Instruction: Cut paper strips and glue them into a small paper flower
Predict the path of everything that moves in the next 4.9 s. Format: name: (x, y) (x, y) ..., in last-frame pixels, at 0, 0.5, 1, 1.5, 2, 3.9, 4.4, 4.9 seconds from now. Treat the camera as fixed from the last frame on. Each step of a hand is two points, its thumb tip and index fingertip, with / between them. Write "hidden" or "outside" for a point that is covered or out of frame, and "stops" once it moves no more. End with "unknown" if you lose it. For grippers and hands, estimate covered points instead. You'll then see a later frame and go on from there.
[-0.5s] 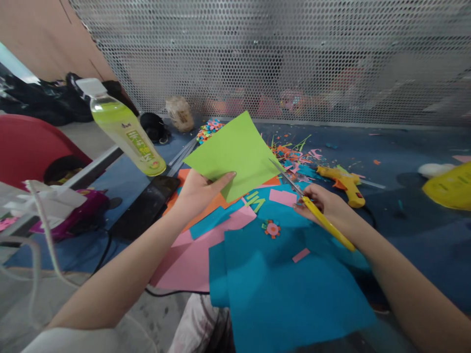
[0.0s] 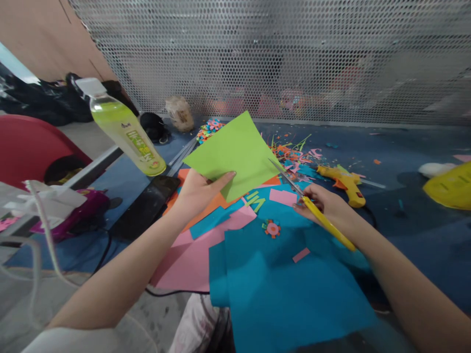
lime green paper sheet: (234, 158) (234, 157) (234, 157) (236, 159) (240, 162) (253, 174) (257, 179) (263, 186)
left hand: (233, 173)/(227, 151) (234, 173)/(227, 151) (234, 174)/(229, 155) (237, 176)/(233, 158) (241, 179)/(236, 159) (251, 190)/(250, 177) (255, 195)/(254, 182) (260, 201)/(259, 183)

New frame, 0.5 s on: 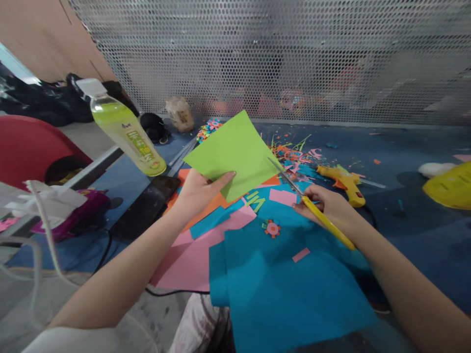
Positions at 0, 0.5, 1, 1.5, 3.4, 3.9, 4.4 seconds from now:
lime green paper sheet: (234, 157) (234, 157) (236, 159) (239, 162) (252, 174) (257, 179) (263, 186)
left hand: (233, 173)/(227, 151) (234, 174)/(228, 155) (237, 176)/(233, 158) (241, 179)/(236, 159) (251, 190)/(250, 177) (255, 195)/(254, 181) (260, 201)/(259, 183)

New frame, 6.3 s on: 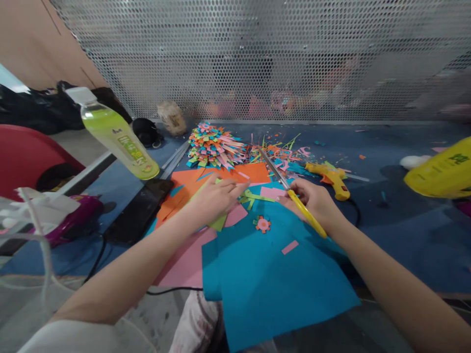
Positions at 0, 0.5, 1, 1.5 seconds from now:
long lime green paper strip: (256, 196) (254, 190) (239, 169) (241, 164)
left hand: (236, 199)/(249, 186) (237, 193)/(243, 187) (233, 180)/(234, 174) (228, 180)/(232, 175)

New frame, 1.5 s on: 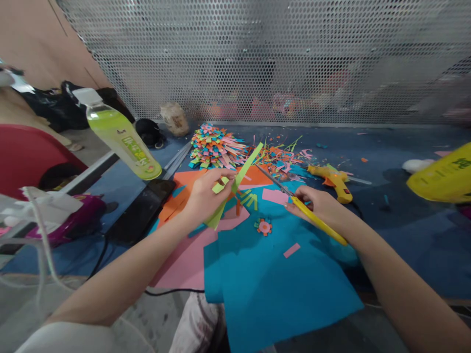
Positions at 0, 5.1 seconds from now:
long lime green paper strip: (246, 167) (258, 209)
left hand: (231, 182)/(235, 176) (174, 229)/(182, 219)
right hand: (284, 206)/(297, 205) (308, 225)/(303, 225)

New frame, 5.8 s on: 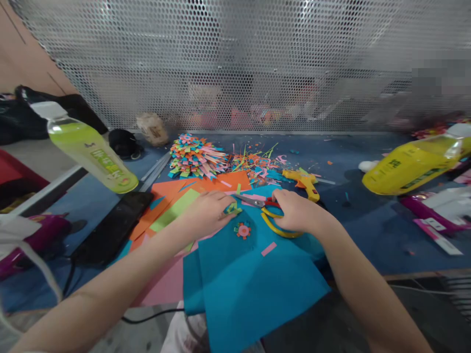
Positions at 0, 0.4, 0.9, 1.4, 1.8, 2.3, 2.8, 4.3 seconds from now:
scissors with yellow and red handles: (265, 207) (265, 206) (265, 202) (262, 189) (263, 191) (262, 192) (260, 201) (268, 203)
long lime green paper strip: (233, 211) (235, 213) (235, 204) (239, 198) (250, 194) (253, 196) (265, 198) (243, 181)
left hand: (235, 213)/(233, 205) (233, 218)/(236, 209) (227, 208)/(232, 204) (234, 195)/(228, 194) (244, 196)/(238, 192) (252, 206)/(248, 209) (251, 209)/(248, 212) (232, 187)/(228, 190)
right hand: (277, 217)/(276, 206) (285, 220)/(277, 209) (278, 210)/(275, 197) (258, 202)/(269, 189) (256, 207)/(268, 190) (253, 208)/(266, 192) (253, 213)/(264, 195) (265, 214)/(269, 204)

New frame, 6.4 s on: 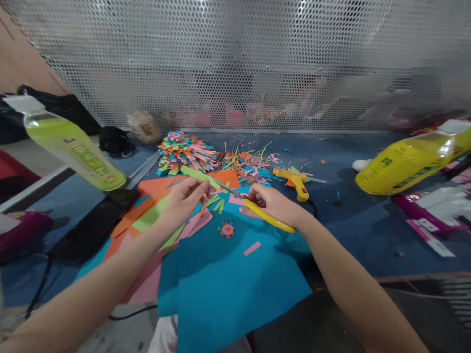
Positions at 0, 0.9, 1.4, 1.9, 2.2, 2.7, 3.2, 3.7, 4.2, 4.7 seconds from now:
long lime green paper strip: (199, 176) (201, 176) (205, 178) (205, 179) (205, 179) (205, 180) (208, 182) (210, 183) (214, 186) (220, 188)

